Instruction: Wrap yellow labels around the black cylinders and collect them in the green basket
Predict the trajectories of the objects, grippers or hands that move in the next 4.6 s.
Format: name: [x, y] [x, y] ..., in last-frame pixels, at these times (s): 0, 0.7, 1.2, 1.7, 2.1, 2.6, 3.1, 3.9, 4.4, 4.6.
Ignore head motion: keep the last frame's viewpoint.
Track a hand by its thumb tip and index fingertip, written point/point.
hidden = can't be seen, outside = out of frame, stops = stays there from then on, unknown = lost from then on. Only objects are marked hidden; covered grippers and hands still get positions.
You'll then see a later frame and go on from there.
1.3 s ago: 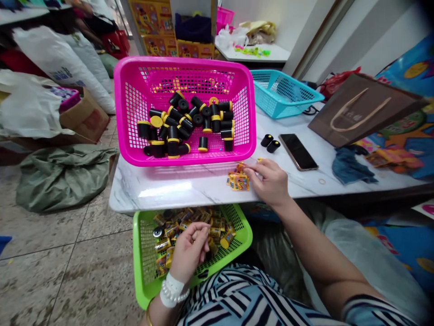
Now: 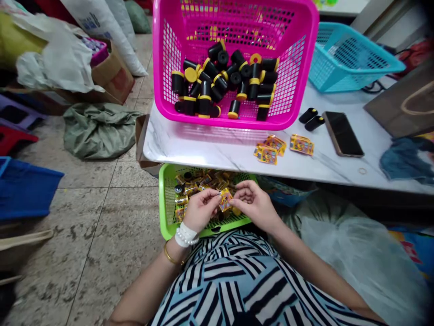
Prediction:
yellow printed label: [226, 199] [219, 192] [204, 194] [198, 192] [201, 195] [205, 194] [211, 187] [206, 192] [206, 190] [203, 191]
black cylinder with yellow cap: [205, 107] [205, 107] [205, 107] [203, 103] [202, 100] [201, 95] [217, 152] [217, 157] [220, 160] [227, 160]
left hand: [225, 196]/[222, 198] [214, 199]/[215, 198] [201, 199]/[200, 196] [193, 195]/[197, 199] [197, 197]/[198, 197] [201, 195]/[202, 195] [207, 187]/[208, 187] [200, 189]/[200, 191] [200, 186]/[200, 188] [199, 188]/[197, 190]
right hand: [229, 201]/[233, 195] [223, 199]/[224, 205] [207, 199]/[211, 208] [199, 111]/[209, 102] [193, 112]/[211, 103] [198, 100]/[206, 90] [215, 157]/[215, 148] [213, 168]/[209, 139] [222, 168]/[218, 155] [228, 166]/[226, 155]

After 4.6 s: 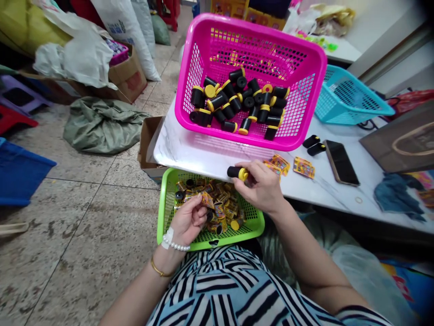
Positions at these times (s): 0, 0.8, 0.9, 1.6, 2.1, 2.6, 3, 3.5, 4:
yellow printed label: [207, 200] [206, 202] [205, 202] [207, 203] [210, 208] [187, 213] [189, 213] [204, 209] [219, 202]
black cylinder with yellow cap: [237, 173] [241, 170] [241, 171] [260, 167] [254, 164] [258, 163] [253, 163] [252, 177] [235, 202]
left hand: [204, 196]/[202, 198] [202, 199]/[199, 201] [202, 199]/[199, 201] [204, 199]/[201, 202] [208, 204]/[203, 208] [185, 211]/[182, 213] [186, 210]/[186, 210] [202, 206]/[197, 208] [220, 200]/[215, 201]
right hand: [238, 179]/[237, 168] [240, 177]/[243, 158] [242, 176]/[243, 163] [253, 175]/[267, 156] [253, 170]/[260, 156] [253, 165]/[264, 162] [247, 169]/[249, 150] [246, 181]/[243, 164] [238, 206]/[235, 197]

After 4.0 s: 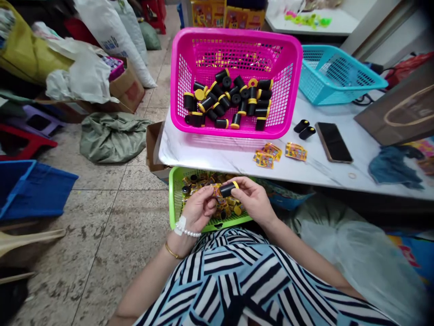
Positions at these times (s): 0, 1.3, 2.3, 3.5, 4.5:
yellow printed label: [217, 190] [216, 206] [225, 213] [225, 214] [220, 208]
black cylinder with yellow cap: [229, 188] [218, 206] [226, 214] [226, 215] [221, 209]
left hand: [217, 189]/[214, 191] [223, 207]/[221, 200] [221, 208]/[225, 209] [225, 204]/[225, 214] [225, 209]/[224, 206]
right hand: [231, 191]/[229, 184] [227, 212]/[221, 200] [230, 218]/[230, 209] [230, 212]/[230, 213] [227, 215]/[228, 208]

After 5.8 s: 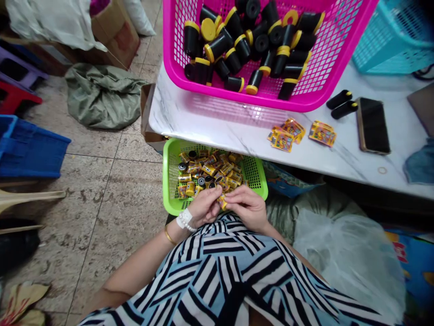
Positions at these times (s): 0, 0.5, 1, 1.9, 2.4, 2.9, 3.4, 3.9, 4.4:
green plastic basket: [213, 177] [211, 176] [218, 185] [199, 182] [203, 179] stops
yellow printed label: [280, 142] [280, 142] [280, 142] [275, 137] [266, 144] [227, 174] [213, 172] [209, 180] [207, 172]
left hand: [223, 186]/[221, 200] [201, 194]/[198, 186] [164, 198]/[164, 183] [155, 188]/[146, 176] [232, 177]/[231, 167] [227, 176]/[222, 167] [214, 170]/[211, 168] [204, 170]/[203, 173] [194, 175]/[197, 174]
right hand: [227, 206]/[226, 202] [254, 192]/[252, 184] [257, 188]/[259, 185] [280, 138]/[278, 136] [282, 151]/[277, 150] [236, 179]/[231, 180] [218, 175]/[212, 175] [210, 173]/[214, 182] [213, 170]/[218, 183]

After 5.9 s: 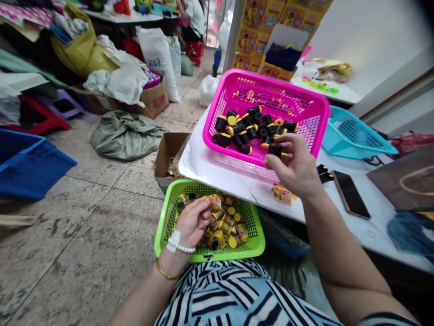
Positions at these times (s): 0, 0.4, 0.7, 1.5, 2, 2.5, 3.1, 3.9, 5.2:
yellow printed label: [214, 202] [220, 204] [221, 206] [212, 219] [222, 218] [224, 221] [225, 220] [225, 226] hidden
black cylinder with yellow cap: [276, 150] [234, 205] [233, 207] [220, 220] [226, 218] [227, 221] [226, 221] [227, 228] hidden
left hand: [212, 202]/[210, 202] [220, 203]/[217, 205] [221, 203]/[218, 206] [222, 222]/[220, 215] [233, 221]/[230, 214] [232, 227]/[233, 216] [227, 223]/[224, 216] [228, 225]/[226, 232] [245, 217]/[240, 219]
right hand: [265, 160]/[268, 144] [235, 213]/[231, 198] [234, 210]/[226, 198] [228, 228]/[223, 211] [236, 226]/[232, 215] [234, 229]/[233, 219] [231, 228]/[232, 221] [231, 232]/[229, 223] [286, 193]/[285, 191]

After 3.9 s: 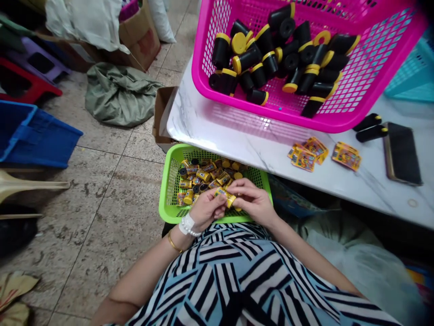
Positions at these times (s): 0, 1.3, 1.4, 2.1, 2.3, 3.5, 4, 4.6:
yellow printed label: [302, 159] [301, 153] [302, 154] [247, 176] [234, 184] [221, 183] [220, 190] [213, 184]
left hand: [227, 196]/[226, 201] [248, 188]/[243, 188] [250, 186]/[245, 187] [247, 179]/[241, 181] [236, 178]/[233, 180] [219, 188]/[220, 189] [220, 183]/[219, 188] [212, 183]/[207, 186]
right hand: [231, 202]/[230, 193] [306, 157]/[305, 155] [305, 157]/[304, 152] [249, 183]/[245, 179] [243, 178]/[236, 173] [227, 190]/[227, 196] [262, 144]/[261, 149] [291, 72]/[306, 67]

